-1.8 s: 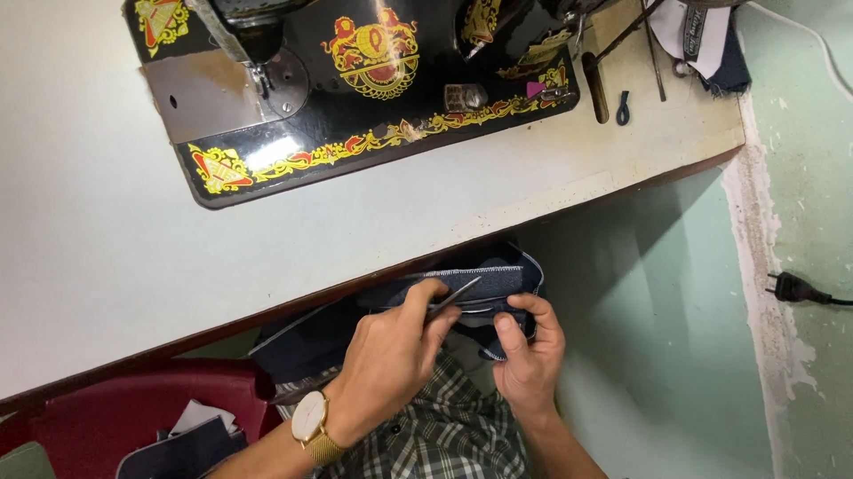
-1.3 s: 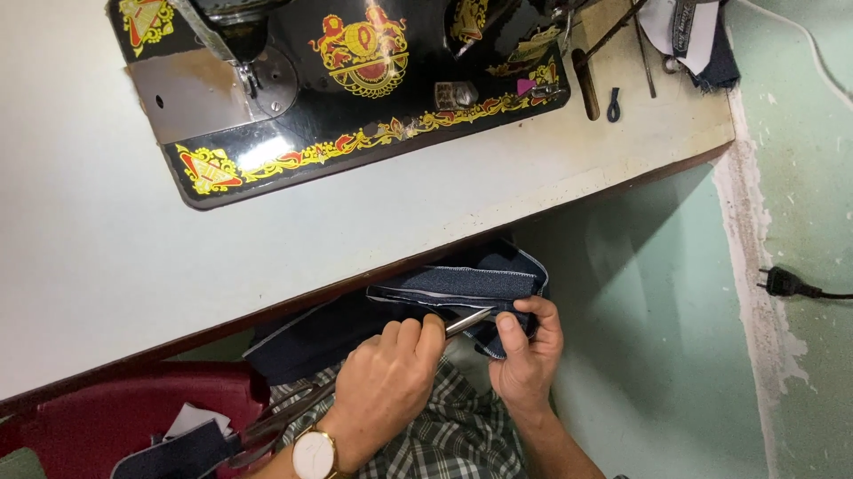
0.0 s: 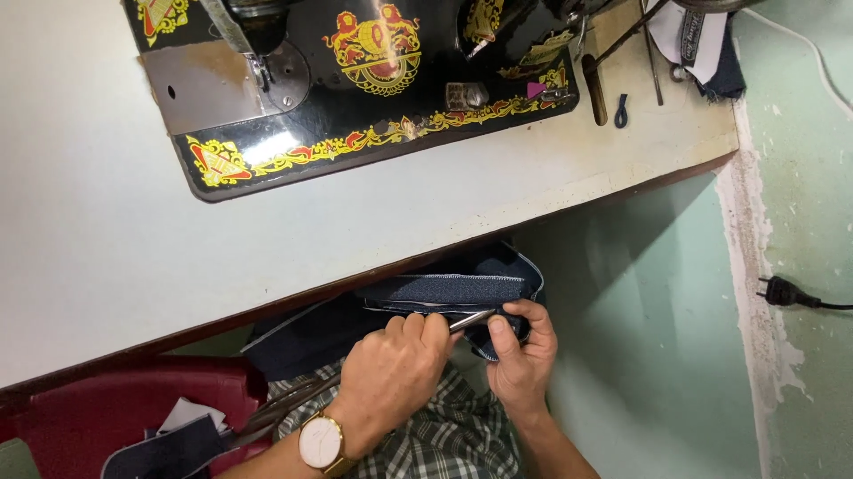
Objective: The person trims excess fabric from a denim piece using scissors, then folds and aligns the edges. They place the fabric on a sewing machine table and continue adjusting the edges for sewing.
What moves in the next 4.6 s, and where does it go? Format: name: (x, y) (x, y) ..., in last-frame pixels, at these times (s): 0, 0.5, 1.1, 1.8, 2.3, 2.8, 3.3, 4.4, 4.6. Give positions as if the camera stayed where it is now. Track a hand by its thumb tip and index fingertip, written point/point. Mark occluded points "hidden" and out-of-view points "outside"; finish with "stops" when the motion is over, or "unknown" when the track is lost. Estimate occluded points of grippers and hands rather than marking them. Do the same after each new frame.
large dark tailor's scissors: (357, 370) (354, 364) (348, 362) (366, 358) (342, 367) stops
left hand: (461, 334)/(425, 351) (454, 332)/(417, 345) (452, 332)/(416, 337) (447, 322)/(436, 322) (431, 333)/(413, 327) (435, 342)/(414, 331) (447, 343)/(419, 328) (451, 344)/(411, 353) (450, 343)/(411, 349)
right hand: (497, 324)/(507, 311) (489, 322)/(497, 306) (481, 317)/(490, 302) (492, 325)/(499, 310) (496, 313)/(505, 303) (495, 325)/(501, 325) (495, 327)/(502, 329) (497, 336)/(502, 338) (496, 337)/(500, 338)

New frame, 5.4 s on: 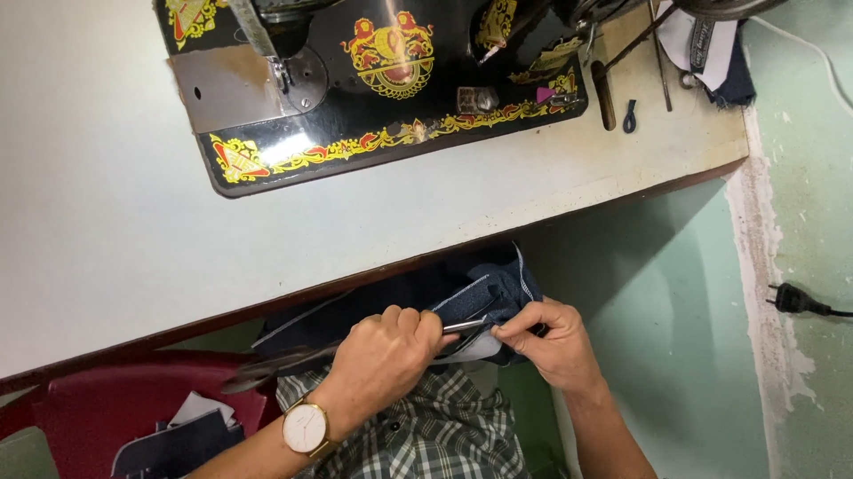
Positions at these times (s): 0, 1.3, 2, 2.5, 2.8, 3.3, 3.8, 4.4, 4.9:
large dark tailor's scissors: (346, 351) (413, 90) (424, 100) stops
dark denim piece with white pocket lining: (424, 301) hidden hidden (398, 389) (356, 382) (359, 327) (382, 341) (391, 338) (395, 347)
left hand: (457, 338)/(415, 341) (423, 11)/(434, 39) (476, 44)/(434, 1) (381, 461)/(444, 338) (353, 345)/(349, 346) (344, 285)/(354, 277) (381, 308)/(387, 303) (408, 321)/(426, 299) (418, 349)/(436, 326)

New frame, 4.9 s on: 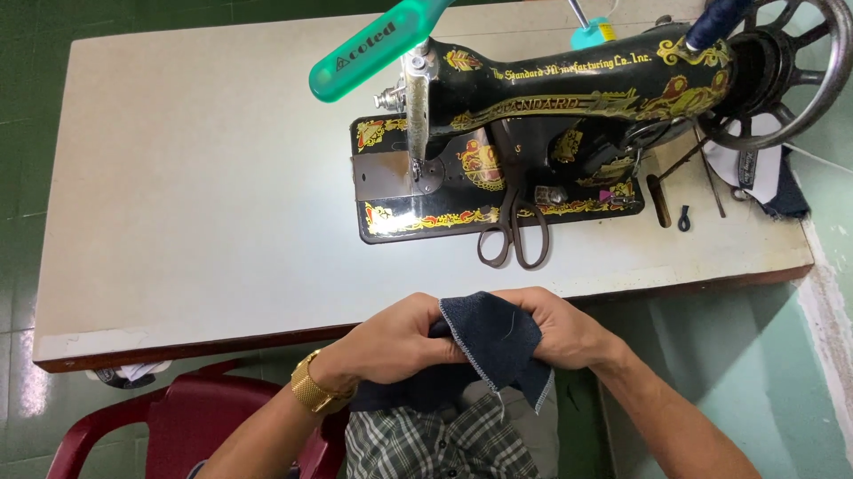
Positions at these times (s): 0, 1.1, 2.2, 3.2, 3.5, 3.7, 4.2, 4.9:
dark denim piece with white pocket lining: (473, 353) (488, 352) (469, 344) (477, 391) (464, 355) (467, 356) (476, 384) (478, 371)
left hand: (491, 352)/(505, 342) (462, 349)/(474, 326) (419, 334)/(405, 295) (427, 385)/(445, 373) (434, 320)/(438, 316) (457, 340)/(465, 349) (477, 393)/(466, 400) (468, 389)/(434, 371)
right hand: (473, 336)/(470, 340) (488, 360)/(493, 313) (534, 356)/(617, 281) (504, 367)/(481, 347) (499, 309)/(482, 329) (485, 321)/(474, 336) (486, 361)/(483, 373) (482, 373)/(478, 373)

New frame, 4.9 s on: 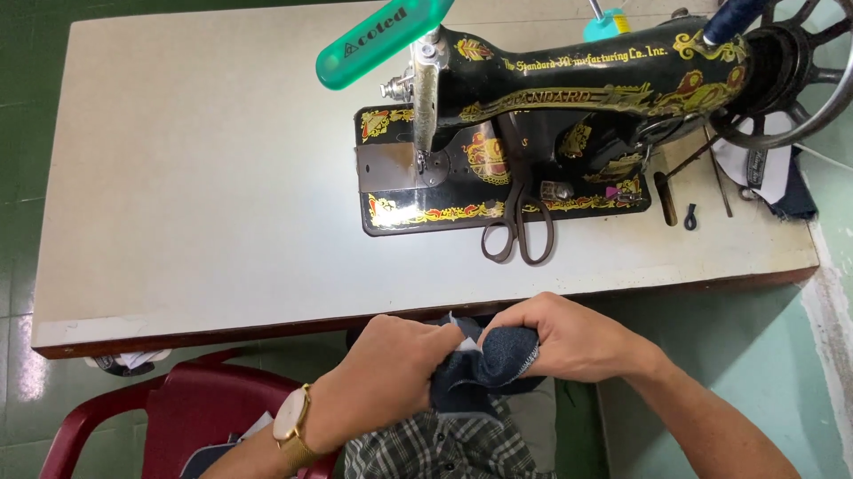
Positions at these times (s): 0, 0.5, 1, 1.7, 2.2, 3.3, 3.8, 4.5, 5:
dark denim piece with white pocket lining: (480, 366) (470, 324) (520, 327) (502, 288) (423, 298) (319, 273) (450, 228) (364, 343) (271, 234)
left hand: (470, 383)/(436, 365) (525, 374)/(524, 361) (517, 321)/(488, 295) (443, 303)/(438, 293) (332, 336)/(334, 311) (283, 351)/(299, 320) (404, 359)/(396, 327) (149, 343)/(158, 339) (193, 142)/(136, 63)
right hand: (485, 368)/(480, 367) (535, 305)/(535, 305) (579, 309)/(590, 321) (535, 245)/(538, 215) (520, 307)/(512, 276) (255, 139)/(309, 164) (433, 32)/(387, 25) (539, 230)/(500, 218) (416, 247)/(445, 265)

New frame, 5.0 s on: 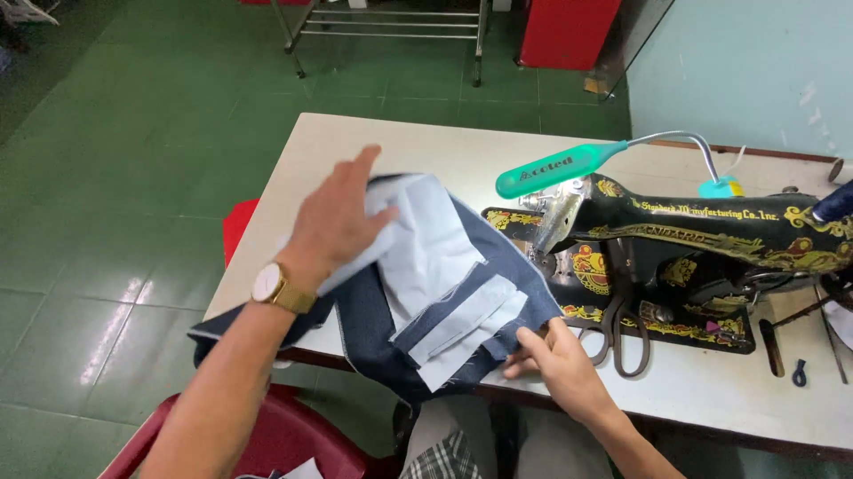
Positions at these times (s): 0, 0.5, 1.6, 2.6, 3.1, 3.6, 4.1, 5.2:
large dark tailor's scissors: (620, 298) (620, 298) (620, 298) (620, 298) (620, 298) (624, 291) (636, 294) outside
dark denim piece with white pocket lining: (413, 286) (407, 285) (399, 282) (392, 280) (400, 279) (409, 281) (411, 280) (423, 261)
left hand: (385, 209)/(369, 155) (313, 269)/(304, 257) (417, 300)/(413, 279) (438, 319)/(437, 315) (472, 383)/(454, 358) (488, 330)/(495, 322) (489, 324)/(495, 322) (472, 328)/(478, 322)
right hand: (521, 327)/(544, 351) (492, 356)/(489, 316) (473, 392)/(469, 325) (469, 385)/(471, 323) (507, 343)/(518, 308) (602, 318)/(609, 299) (620, 336)/(621, 300) outside/(839, 443)

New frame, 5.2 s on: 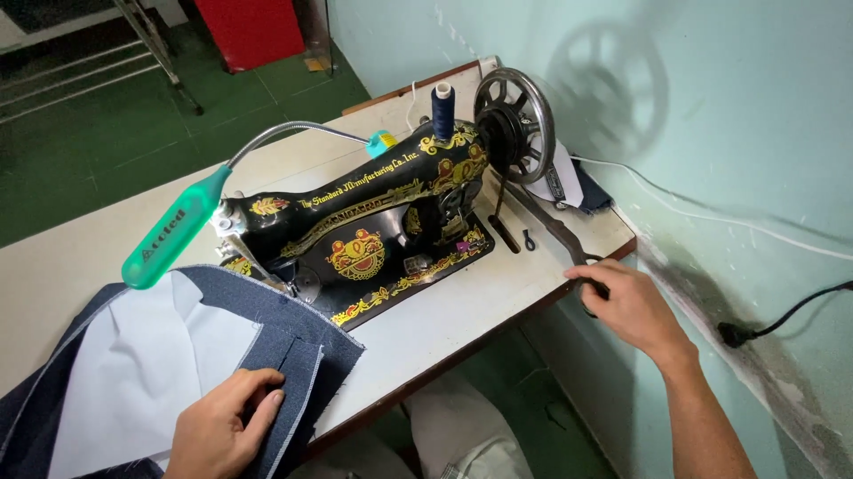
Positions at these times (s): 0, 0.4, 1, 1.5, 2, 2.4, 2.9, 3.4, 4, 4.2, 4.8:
large dark tailor's scissors: (560, 234) (536, 210) (514, 214) stops
dark denim piece with white pocket lining: (167, 379) (164, 385) (141, 424) (152, 435) (156, 432) (148, 438) (160, 437) stops
left hand: (275, 398)/(281, 385) (277, 395)/(283, 385) (275, 399)/(280, 383) (283, 395)/(278, 379) (283, 392)/(281, 379) (288, 395)/(281, 383) (286, 394)/(282, 379) (282, 391)/(274, 385) (277, 400)/(285, 389) (277, 399)/(291, 379) (272, 402)/(294, 372)
right hand: (589, 291)/(566, 280) (547, 235)/(544, 221) (346, 382)/(309, 374) (321, 393)/(289, 381) (333, 399)/(329, 381) (302, 357)/(294, 344) (338, 337)/(317, 322) (328, 399)/(307, 396) (336, 402)/(312, 394) stops

